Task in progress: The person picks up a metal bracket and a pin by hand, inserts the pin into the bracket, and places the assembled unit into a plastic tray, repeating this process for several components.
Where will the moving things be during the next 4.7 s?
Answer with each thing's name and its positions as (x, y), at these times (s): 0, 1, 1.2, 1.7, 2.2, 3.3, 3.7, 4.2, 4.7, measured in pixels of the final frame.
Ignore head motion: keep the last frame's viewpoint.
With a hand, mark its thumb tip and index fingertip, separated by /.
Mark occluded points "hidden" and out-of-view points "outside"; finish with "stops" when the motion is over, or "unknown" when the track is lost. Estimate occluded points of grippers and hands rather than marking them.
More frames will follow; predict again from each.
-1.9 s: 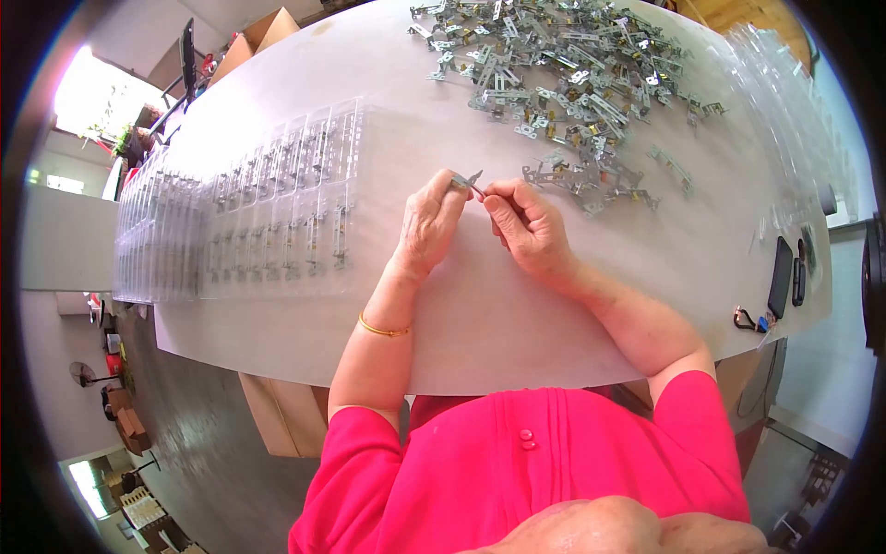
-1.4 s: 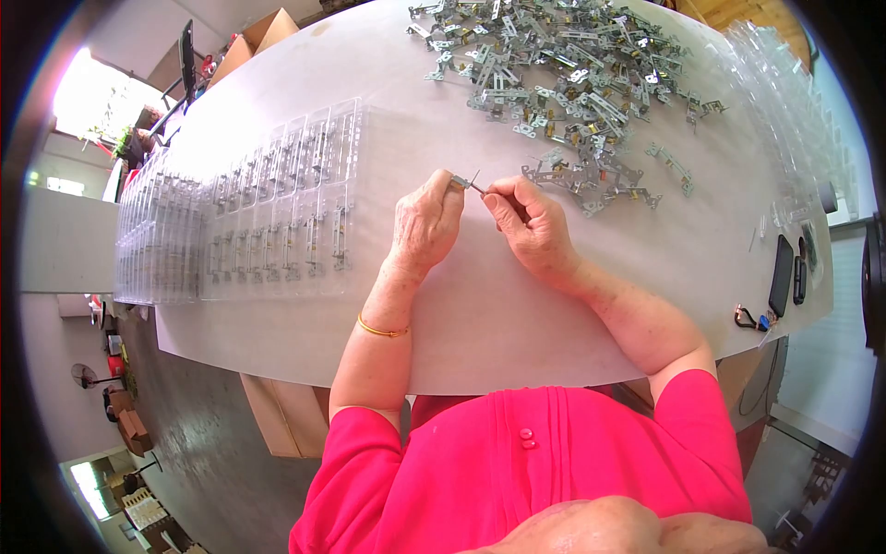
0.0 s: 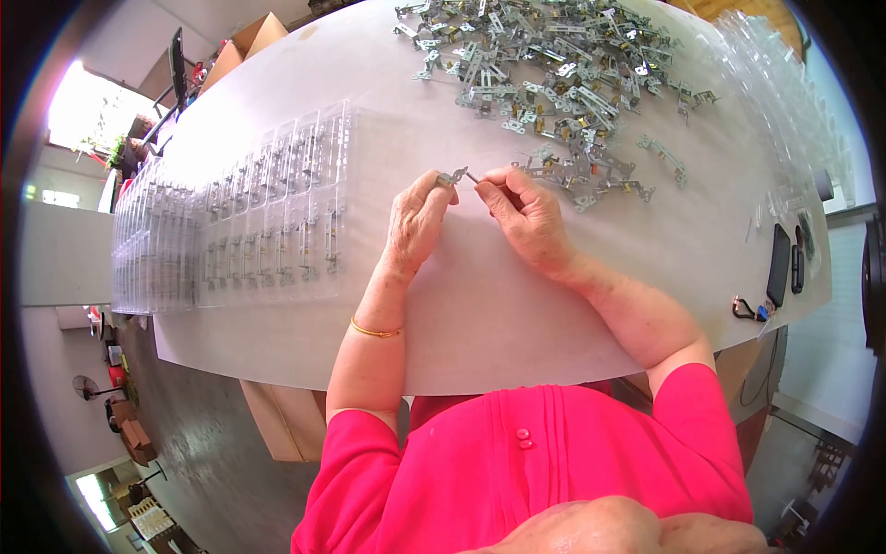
silver metal bracket: (450, 179) (471, 201) (481, 208) (465, 193) (480, 184) (460, 158) (454, 165) (450, 168) (441, 170)
thin dark metal pin: (473, 179) (470, 183) (476, 180) (482, 172) (492, 157) (474, 177) stops
left hand: (445, 186)/(449, 203) (460, 203)/(454, 210) (472, 210)/(463, 215) (462, 196)/(453, 197) (468, 200)/(480, 198) (456, 183)/(450, 167) (448, 186)/(445, 181) (443, 183)/(441, 177) (436, 181)/(429, 175)
right hand: (480, 191)/(483, 192) (485, 188)/(476, 190) (481, 187)/(477, 187) (488, 180)/(484, 180) (498, 165)/(496, 163) (485, 187)/(487, 186) (484, 194)/(484, 191) stops

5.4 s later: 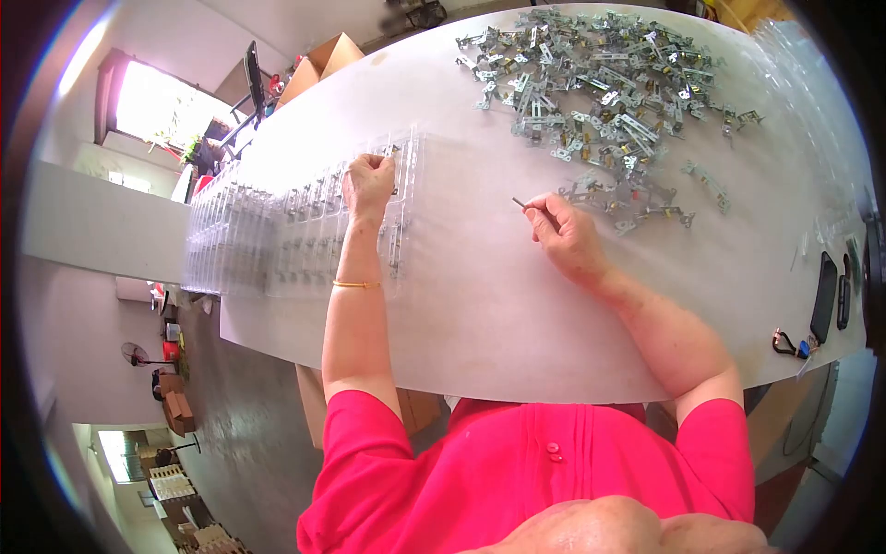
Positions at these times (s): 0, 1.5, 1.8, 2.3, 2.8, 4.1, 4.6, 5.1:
thin dark metal pin: (521, 204) hidden hidden hidden hidden (557, 178) (553, 180) (549, 184)
left hand: (389, 161)/(387, 168) (590, 204)/(595, 190) (586, 201)/(591, 191) (581, 201)/(590, 197) (587, 191)/(589, 186) (522, 202)/(512, 198) stops
right hand: (529, 213)/(529, 215) (526, 243)/(517, 226) (524, 242)/(515, 223) (540, 251)/(529, 218) (536, 240)/(525, 214) (549, 188)/(554, 190) (545, 192)/(550, 192) (541, 196)/(548, 194)

